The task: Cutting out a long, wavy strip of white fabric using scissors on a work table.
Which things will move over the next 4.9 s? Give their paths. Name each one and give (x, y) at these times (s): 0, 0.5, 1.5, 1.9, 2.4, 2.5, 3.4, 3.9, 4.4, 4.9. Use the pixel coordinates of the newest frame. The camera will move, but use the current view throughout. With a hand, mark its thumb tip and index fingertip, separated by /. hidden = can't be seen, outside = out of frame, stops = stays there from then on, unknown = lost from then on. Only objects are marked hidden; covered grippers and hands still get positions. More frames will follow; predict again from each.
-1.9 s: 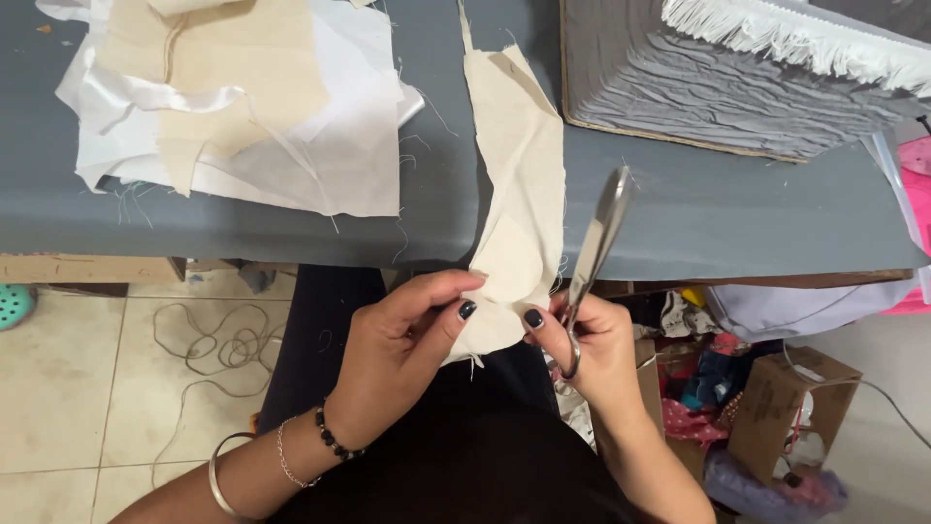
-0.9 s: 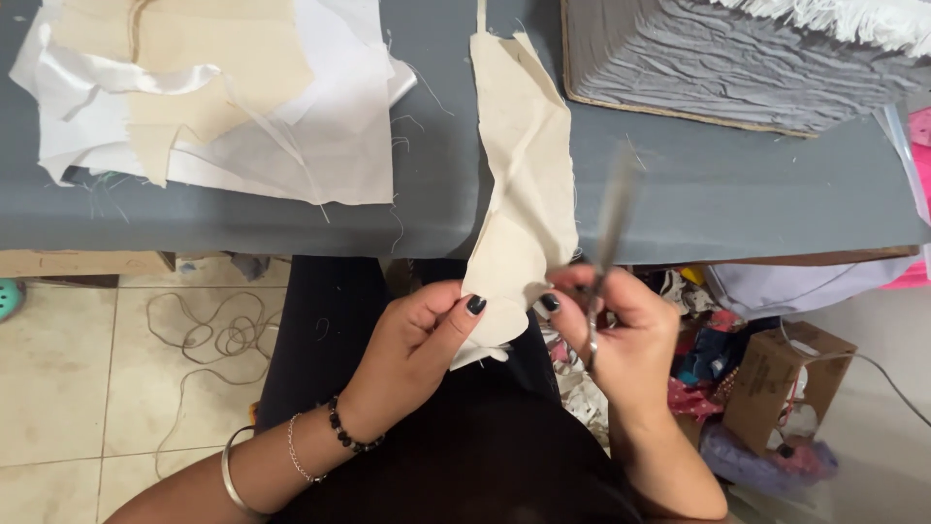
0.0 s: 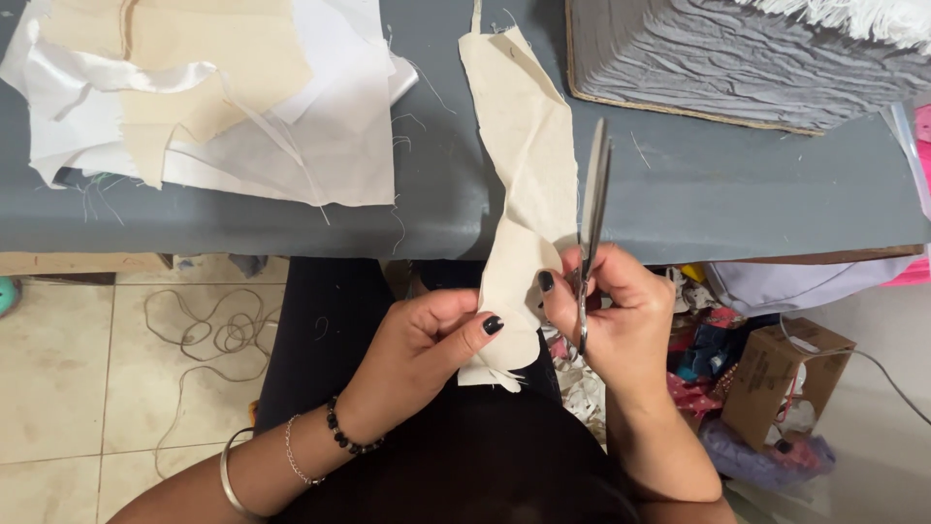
cream fabric strip: (524, 211) (511, 219) (550, 217) (543, 216) (540, 211) (537, 210) (576, 235) (651, 208) (654, 172) (662, 197)
silver metal scissors: (588, 250) (567, 283) (659, 295) (601, 309) (577, 328) (584, 329) (682, 286) (665, 328) (617, 363) (639, 391)
left hand: (495, 327)/(518, 317) (473, 300)/(491, 270) (509, 335)/(544, 298) (523, 342)/(551, 300) (523, 341)/(546, 294) (521, 347)/(544, 297) (570, 342)/(599, 319) (632, 299)/(664, 231) (638, 271)/(664, 196) (644, 291)/(670, 226)
right hand: (548, 276)/(559, 276) (539, 350)/(541, 302) (595, 333)/(602, 325) (556, 344)/(554, 348) (536, 350)/(552, 326) (536, 345)/(559, 326) (611, 327)/(624, 331) (659, 394)/(596, 370) (624, 425)/(586, 391) (612, 378)/(583, 394)

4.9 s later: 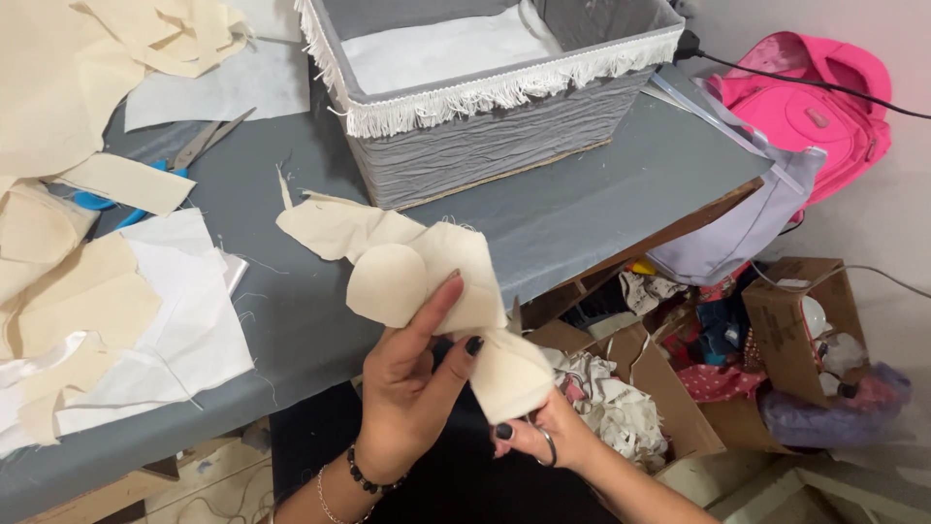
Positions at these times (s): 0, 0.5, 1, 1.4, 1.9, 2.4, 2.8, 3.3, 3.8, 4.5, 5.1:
cream fabric strip: (436, 269) (428, 274) (432, 278) (437, 286) (431, 285) (421, 282) (413, 284) (406, 289) (388, 301) (358, 320) (316, 331)
silver metal scissors: (535, 425) (520, 412) (515, 385) (507, 374) (502, 370) (504, 375) (507, 383) (502, 338) (490, 369) (481, 403) (470, 415)
left hand: (466, 345)/(451, 289) (471, 340)/(453, 292) (470, 350)/(466, 293) (498, 397)/(471, 308) (494, 398)/(462, 307) (476, 398)/(448, 305) (453, 401)/(439, 308) (435, 369)/(428, 319) (417, 383)/(420, 336) (372, 405)/(387, 354) (323, 426)/(362, 373)
right hand: (497, 426)/(496, 448) (477, 408)/(470, 410) (481, 391)/(461, 350) (490, 395)/(467, 380) (505, 400)/(492, 409) (497, 400)/(493, 413) (493, 414)/(496, 428) (486, 428)/(496, 438) (481, 445)/(479, 448) (470, 462)/(482, 459) (460, 488)/(491, 466)

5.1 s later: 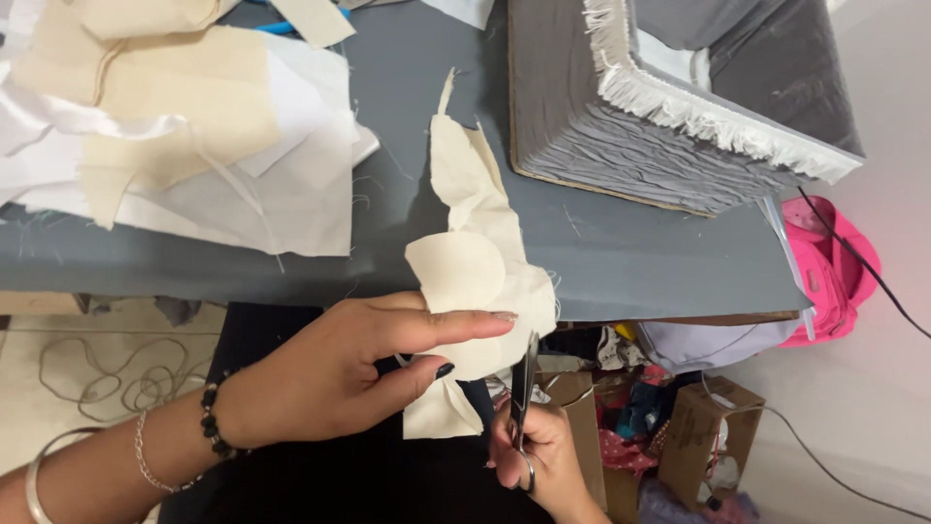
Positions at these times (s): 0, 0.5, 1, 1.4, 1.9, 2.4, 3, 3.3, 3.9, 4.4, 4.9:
cream fabric strip: (477, 262) (452, 287) (445, 290) (444, 309) (446, 312) (452, 323) (472, 300) (445, 328) (457, 334) (465, 316) (495, 345)
silver metal scissors: (524, 405) (512, 413) (502, 419) (497, 425) (497, 425) (493, 421) (492, 418) (494, 409) (490, 415) (632, 398) (642, 240)
left hand: (443, 359)/(507, 327) (398, 385)/(483, 327) (345, 384)/(472, 322) (345, 402)/(470, 344) (340, 405)/(470, 346) (338, 414)/(474, 360) (373, 378)/(444, 318) (377, 357)/(406, 324) (388, 373)/(419, 328) (393, 378)/(395, 350) (445, 400)/(473, 364)
right hand: (511, 473)/(511, 458) (506, 483)/(510, 463) (501, 488)/(519, 472) (501, 498)/(512, 460) (494, 490)/(522, 464) (486, 488)/(522, 458) (490, 477)/(522, 457) (481, 464)/(524, 459) (478, 469)/(514, 467) (625, 424)/(633, 389) (664, 287)/(668, 290)

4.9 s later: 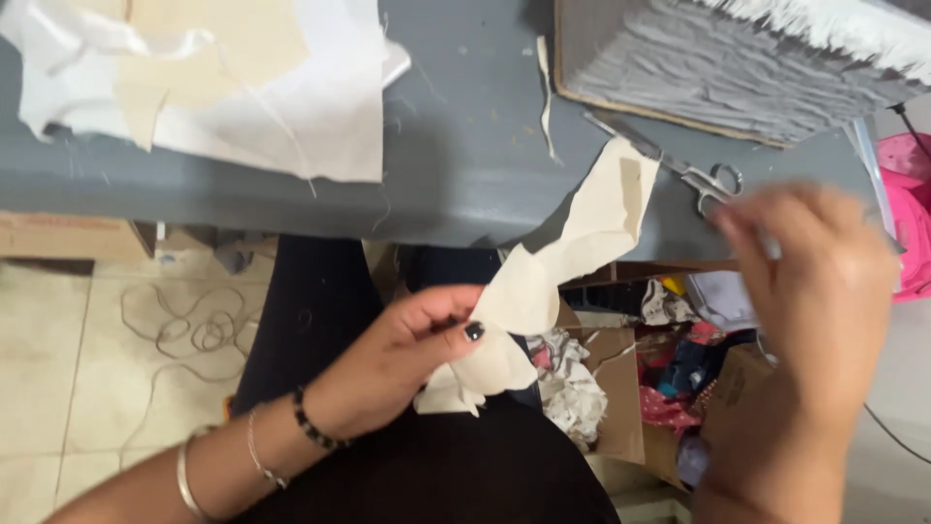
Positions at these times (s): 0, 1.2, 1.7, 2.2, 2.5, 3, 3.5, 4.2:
cream fabric strip: (531, 284) (557, 281) (578, 314) outside outside outside outside outside
left hand: (478, 337)/(507, 304) (461, 369)/(509, 300) (469, 380)/(514, 329) (413, 85)/outside outside outside outside outside
right hand: (723, 224)/(728, 229) (536, 299)/(545, 305) (582, 325)/(569, 280) outside outside outside outside outside

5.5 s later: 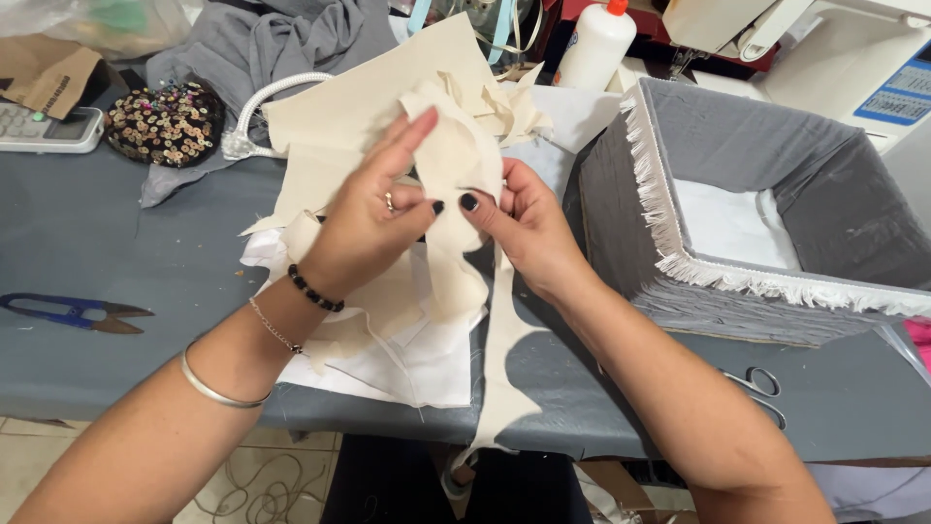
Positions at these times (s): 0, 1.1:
cream fabric strip: (457, 189) (437, 161)
left hand: (418, 192)/(420, 113) (426, 195)/(394, 90)
right hand: (468, 200)/(473, 175) (462, 246)/(463, 231)

